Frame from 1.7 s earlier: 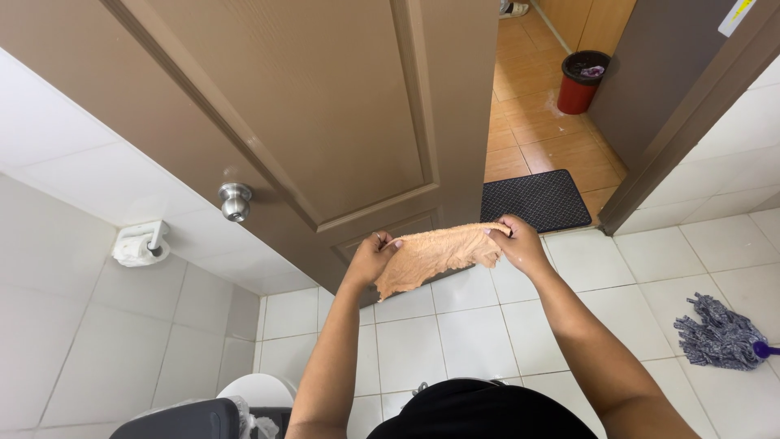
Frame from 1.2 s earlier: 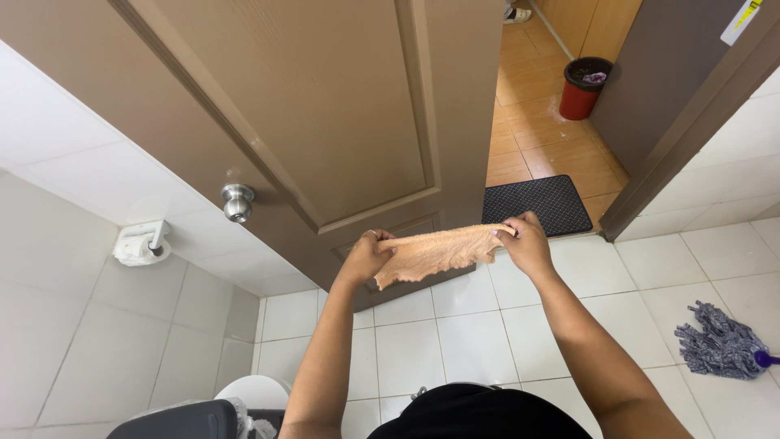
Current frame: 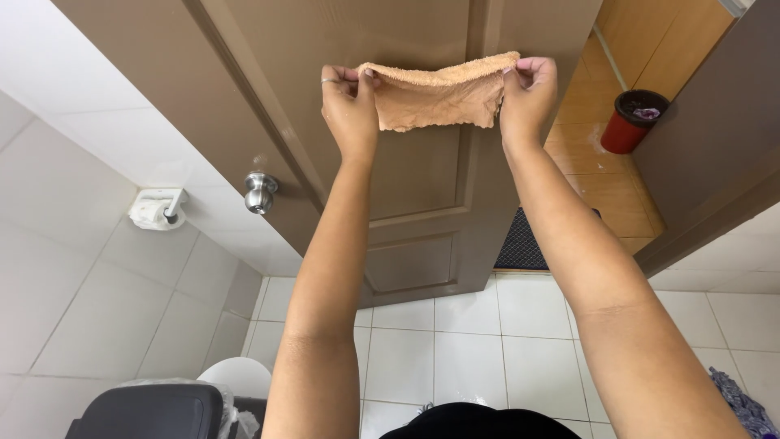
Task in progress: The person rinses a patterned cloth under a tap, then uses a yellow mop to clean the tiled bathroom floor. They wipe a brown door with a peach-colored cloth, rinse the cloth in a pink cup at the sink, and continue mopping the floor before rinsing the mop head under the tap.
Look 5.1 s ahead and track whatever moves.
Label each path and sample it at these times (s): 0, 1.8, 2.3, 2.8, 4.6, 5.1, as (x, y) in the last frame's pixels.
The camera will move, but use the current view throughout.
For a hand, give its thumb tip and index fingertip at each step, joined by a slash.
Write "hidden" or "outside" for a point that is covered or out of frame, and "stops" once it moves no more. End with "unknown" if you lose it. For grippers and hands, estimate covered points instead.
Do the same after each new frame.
peach-colored cloth: (436, 95) outside outside outside outside outside
left hand: (364, 69)/(356, 81) outside unknown

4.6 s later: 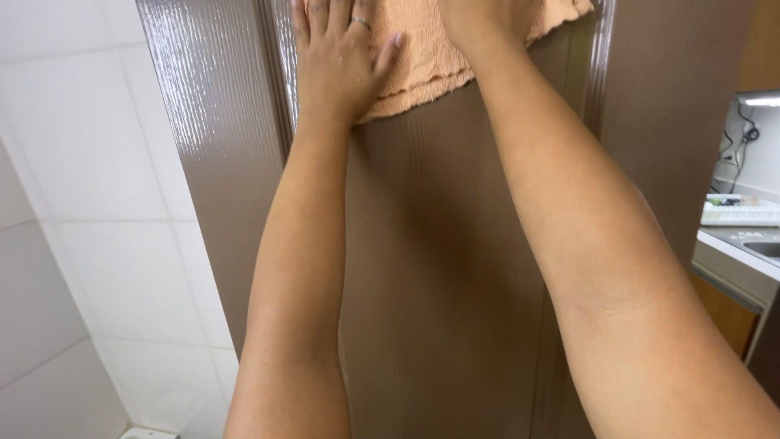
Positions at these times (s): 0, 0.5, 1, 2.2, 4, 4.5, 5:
peach-colored cloth: (427, 49) (407, 107) (388, 165) (482, 363) hidden (595, 44) (629, 95)

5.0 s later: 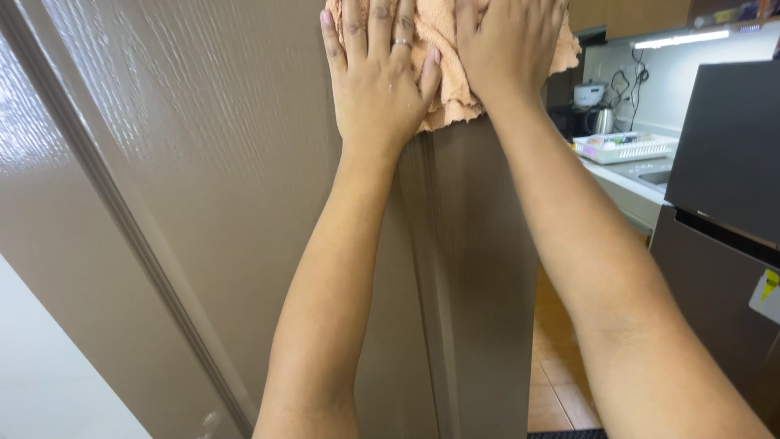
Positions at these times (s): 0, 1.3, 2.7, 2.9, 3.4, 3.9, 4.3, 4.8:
peach-colored cloth: (448, 59) (406, 305) (130, 175) (140, 279) outside outside outside outside
brown paneled door: (268, 207) (268, 207) (268, 207) (268, 207) (268, 207) (329, 392) outside hidden
left hand: (431, 50)/outside (386, 316)/(384, 281) (65, 145)/(33, 98) (117, 284)/(91, 231) (186, 434)/(128, 407) outside/(165, 424) outside outside

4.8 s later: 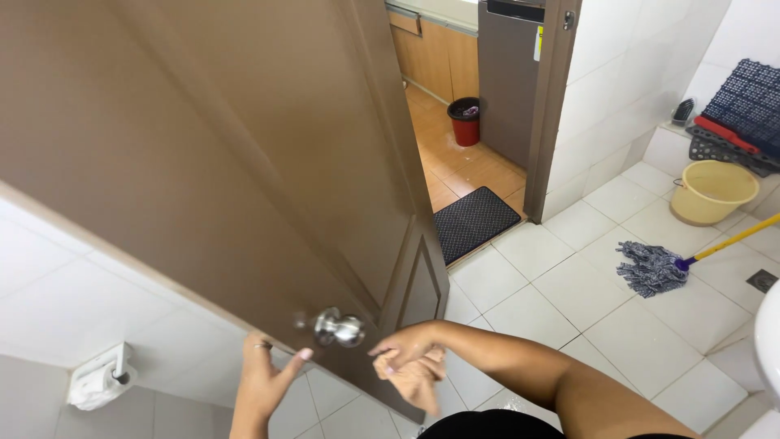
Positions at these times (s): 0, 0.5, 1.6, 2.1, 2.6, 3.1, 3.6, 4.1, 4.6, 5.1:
peach-colored cloth: (414, 379) (489, 402) (595, 306) (641, 215) (636, 149) (615, 105) (584, 82) (583, 81) (577, 88) (585, 132)
brown paneled door: (262, 159) (353, 152) (519, 83) (514, 59) (490, 60) (468, 47) (439, 67) (435, 78) (427, 78) (562, 142)
left hand: (305, 353)/(279, 335) (400, 374)/(398, 318) (609, 250)/(634, 233) (644, 157)/(665, 131) (660, 92)/(674, 76) (625, 52)/(631, 39) (585, 45)/(586, 30) (578, 50)/(579, 32) (570, 45)/(571, 32) (580, 94)/(570, 68)
right hand: (384, 370)/(366, 349) (457, 407)/(448, 349) (602, 266)/(648, 248) (640, 170)/(678, 129) (645, 105)/(685, 75) (615, 66)/(636, 43) (578, 59)/(591, 34) (574, 61)/(583, 39) (563, 57)/(574, 41) (583, 115)/(590, 109)

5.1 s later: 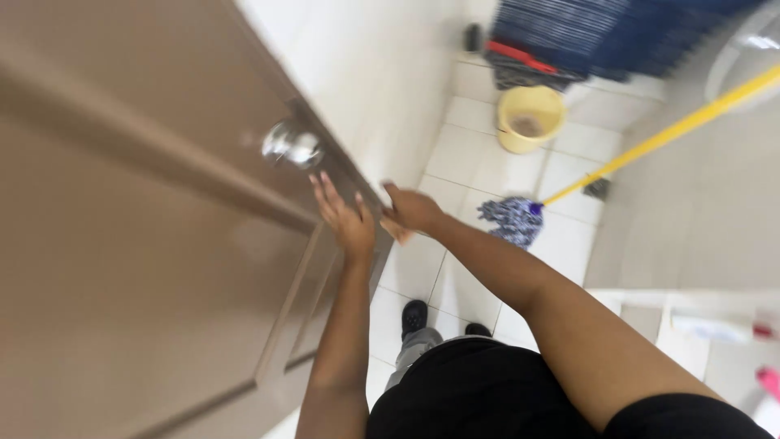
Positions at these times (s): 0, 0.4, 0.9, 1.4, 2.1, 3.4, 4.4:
peach-colored cloth: (395, 228) (520, 295) (634, 373) outside outside outside outside
pink plastic cup with long handle: (769, 383) (769, 383) (769, 383) (769, 383) (769, 383) outside outside
left hand: (359, 195)/(322, 174) (494, 293)/(507, 246) (612, 356)/(612, 346) outside outside outside outside
right hand: (380, 209)/(385, 185) (531, 267)/(539, 267) (688, 406)/(707, 403) outside outside outside outside

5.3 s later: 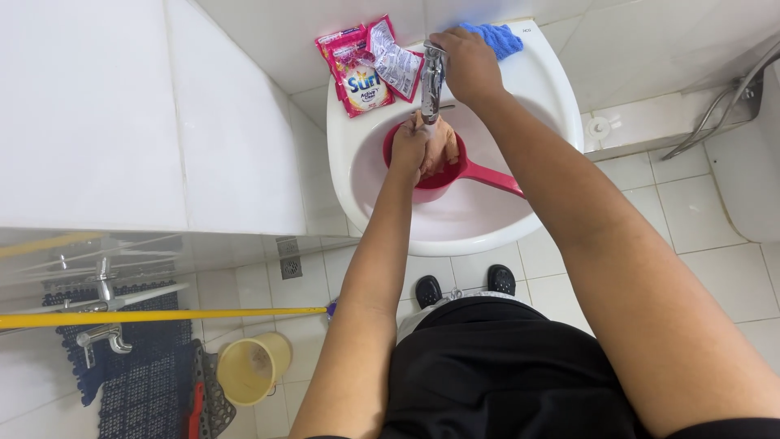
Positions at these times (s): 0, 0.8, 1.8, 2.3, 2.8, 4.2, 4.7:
peach-colored cloth: (439, 146) (426, 150) (432, 148) (439, 152) (454, 136) (498, 139) (511, 143)
left hand: (427, 128)/(428, 111) (416, 132)/(421, 125) (426, 133)/(425, 136) (425, 128)/(425, 141) (445, 123)/(436, 120) (539, 168)/(498, 113) (551, 170)/(525, 144)
right hand: (451, 59)/(435, 37) (436, 121)/(427, 121) (442, 67)/(448, 49) (448, 92)/(448, 87) (473, 110)/(459, 116) (514, 160)/(499, 126) (506, 132)/(507, 145)

